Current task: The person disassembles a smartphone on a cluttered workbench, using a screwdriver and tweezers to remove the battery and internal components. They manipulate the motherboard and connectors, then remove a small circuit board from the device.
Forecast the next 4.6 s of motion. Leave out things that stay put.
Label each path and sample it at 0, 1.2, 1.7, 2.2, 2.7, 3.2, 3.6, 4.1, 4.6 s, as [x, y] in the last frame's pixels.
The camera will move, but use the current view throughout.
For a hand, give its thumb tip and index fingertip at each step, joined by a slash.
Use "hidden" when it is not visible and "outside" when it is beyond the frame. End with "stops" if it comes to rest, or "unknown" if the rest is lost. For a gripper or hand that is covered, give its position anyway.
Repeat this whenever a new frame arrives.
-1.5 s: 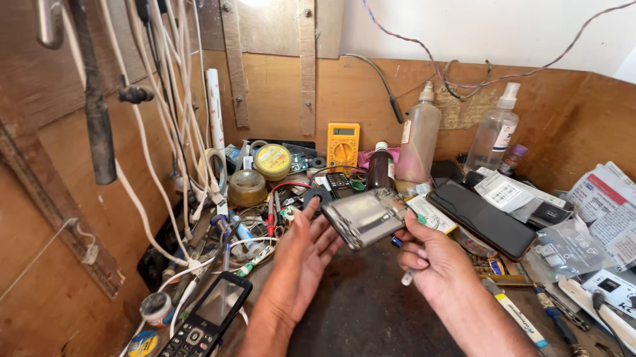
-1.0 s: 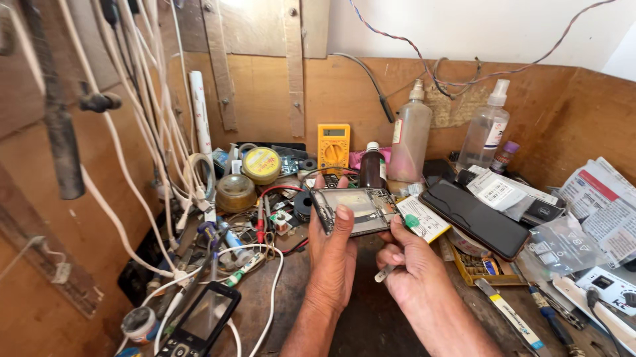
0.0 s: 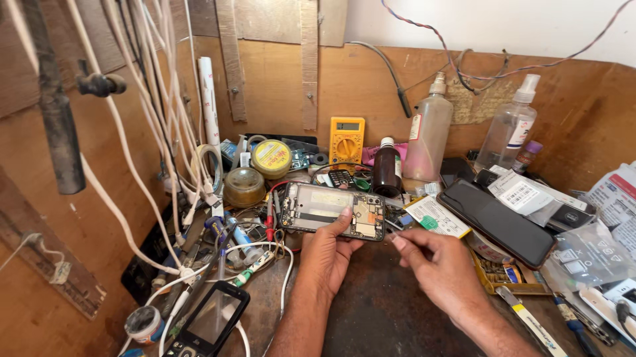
metal tweezers: [395, 228] [388, 244] [389, 245] [389, 245] [385, 243] [384, 243] [383, 241] [383, 238] [393, 226]
right hand: [398, 241]/[394, 241] [391, 249]/[395, 246] [394, 248]/[395, 250] [393, 248]/[394, 251] [387, 246]/[391, 246] [387, 249]/[391, 243] [387, 249]/[392, 242] [387, 247]/[392, 240] [401, 240]/[406, 240]

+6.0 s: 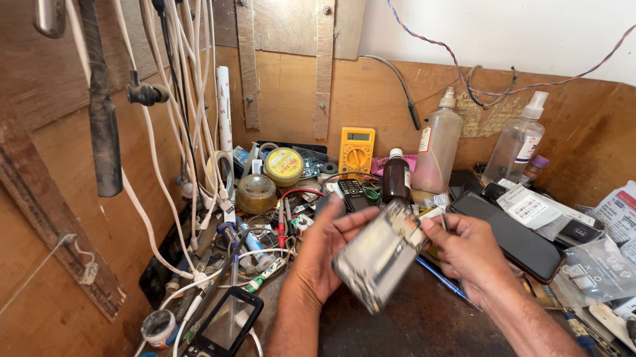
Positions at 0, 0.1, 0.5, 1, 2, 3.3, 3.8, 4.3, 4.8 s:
opened smartphone: [380, 255] [382, 271] [372, 281] [372, 273] stops
metal tweezers: [441, 224] [436, 228] [411, 230] [374, 247] [361, 249] [361, 251] [360, 252] [388, 249] [425, 279]
left hand: [335, 198]/[378, 215] [371, 220]/[387, 226] [359, 234]/[368, 221] [350, 227]/[353, 218] [350, 227]/[355, 219] [348, 226]/[355, 216] [348, 225]/[356, 213] [346, 227]/[354, 211] [360, 258]/[367, 218]
right hand: [427, 223]/[420, 233] [418, 226]/[414, 238] [395, 227]/[401, 231] [379, 249]/[383, 242] [370, 256]/[375, 250] [369, 255]/[373, 251] [368, 256]/[371, 250] [392, 254]/[396, 249] [416, 289]/[424, 283]

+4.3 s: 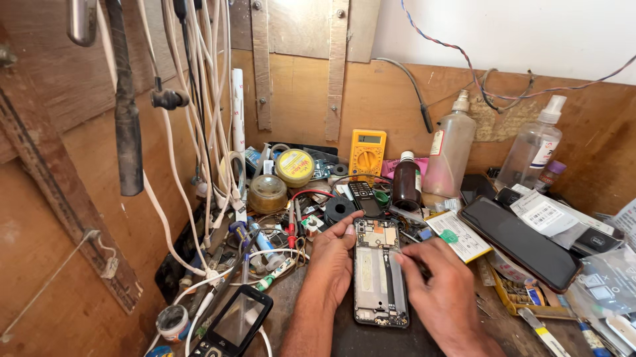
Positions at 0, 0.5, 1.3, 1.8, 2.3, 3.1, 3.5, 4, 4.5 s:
opened smartphone: [379, 273] [383, 273] [368, 280] [373, 283] [374, 280] [378, 279] stops
metal tweezers: [397, 253] [427, 285] [467, 308] [500, 326] stops
blue screwdriver: [464, 293] [464, 293] [464, 293] [464, 293] [431, 258] [399, 213] [392, 215] [389, 217] [377, 214]
left hand: [355, 229]/[364, 213] [369, 260]/[376, 220] [359, 267]/[367, 235] [363, 267]/[369, 235] [363, 265]/[365, 231] [368, 262]/[375, 231] stops
right hand: [401, 257]/[406, 252] [425, 293]/[433, 287] [449, 281]/[456, 269] [449, 287]/[449, 275] [434, 271]/[443, 258] [386, 221]/[411, 184] [381, 227]/[404, 188] [377, 227]/[399, 188] [365, 226]/[380, 184]

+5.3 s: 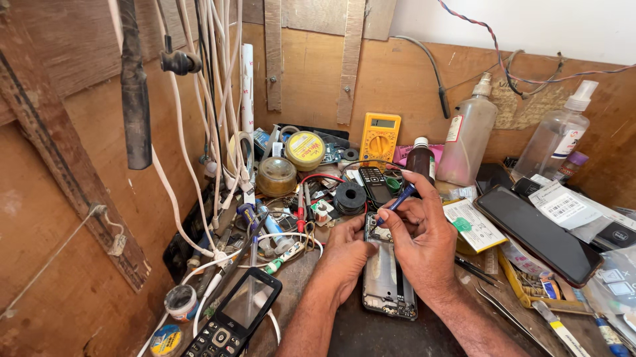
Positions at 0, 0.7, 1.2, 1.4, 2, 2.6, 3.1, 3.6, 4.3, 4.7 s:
blue screwdriver: [396, 203] [397, 204] [392, 203] [395, 203] [391, 202] [391, 201] [391, 201] [388, 202] [402, 196] [392, 224]
right hand: [382, 214]/[405, 174] [382, 214]/[405, 174] [375, 214]/[394, 172] [378, 215]/[396, 174] [381, 195]/[392, 166] [381, 199]/[392, 171] [389, 198]/[396, 162] [380, 199]/[390, 168] [396, 202]/[413, 161] [382, 230]/[383, 220]

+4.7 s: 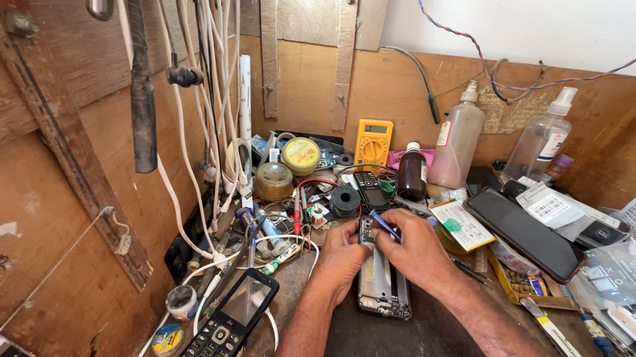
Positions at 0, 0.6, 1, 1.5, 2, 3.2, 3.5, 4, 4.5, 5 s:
blue screwdriver: [386, 226] [374, 229] [366, 225] [362, 225] [417, 227] [437, 199] [434, 199] [432, 200] [443, 205] [437, 204]
left hand: [372, 250]/[379, 224] [375, 248]/[380, 227] [371, 248]/[377, 231] [369, 249]/[374, 230] [370, 250]/[374, 220] [371, 247]/[368, 216] stops
right hand: [377, 233]/[378, 223] [370, 236]/[373, 229] [367, 235]/[371, 230] [372, 237]/[375, 229] [412, 238]/[419, 237] [436, 194]/[435, 188] [437, 193]/[443, 186] [430, 197]/[452, 173] [441, 203]/[465, 179] [434, 203]/[458, 177]

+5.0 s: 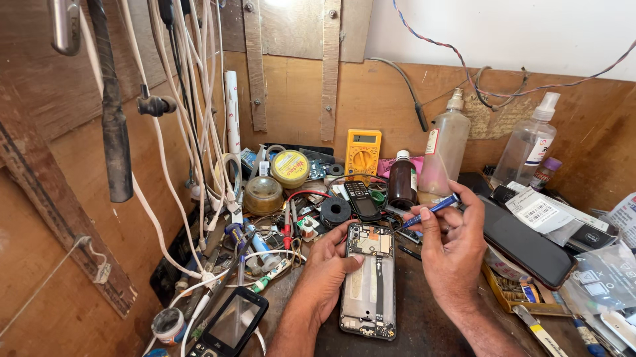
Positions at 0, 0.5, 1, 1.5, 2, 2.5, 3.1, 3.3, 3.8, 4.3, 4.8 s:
blue screwdriver: [428, 211] [430, 215] [435, 215] [425, 222] [418, 227] [431, 211] [421, 211] [433, 228] [431, 273] [410, 273] [394, 270]
left hand: [361, 261]/[359, 222] [363, 257]/[361, 223] [362, 254]/[359, 221] [362, 258]/[360, 222] [361, 259]/[359, 223] [362, 260]/[359, 222] [363, 259]/[360, 221] [363, 259]/[361, 223] [358, 254]/[347, 216] stops
right hand: [425, 211]/[448, 184] [428, 214]/[452, 188] [432, 213]/[456, 188] [421, 222]/[443, 193] [414, 227]/[436, 197] [427, 210]/[451, 184] [418, 210]/[442, 185] [430, 224]/[449, 208] [420, 269]/[437, 267] [398, 269]/[396, 256] [388, 270]/[388, 255]

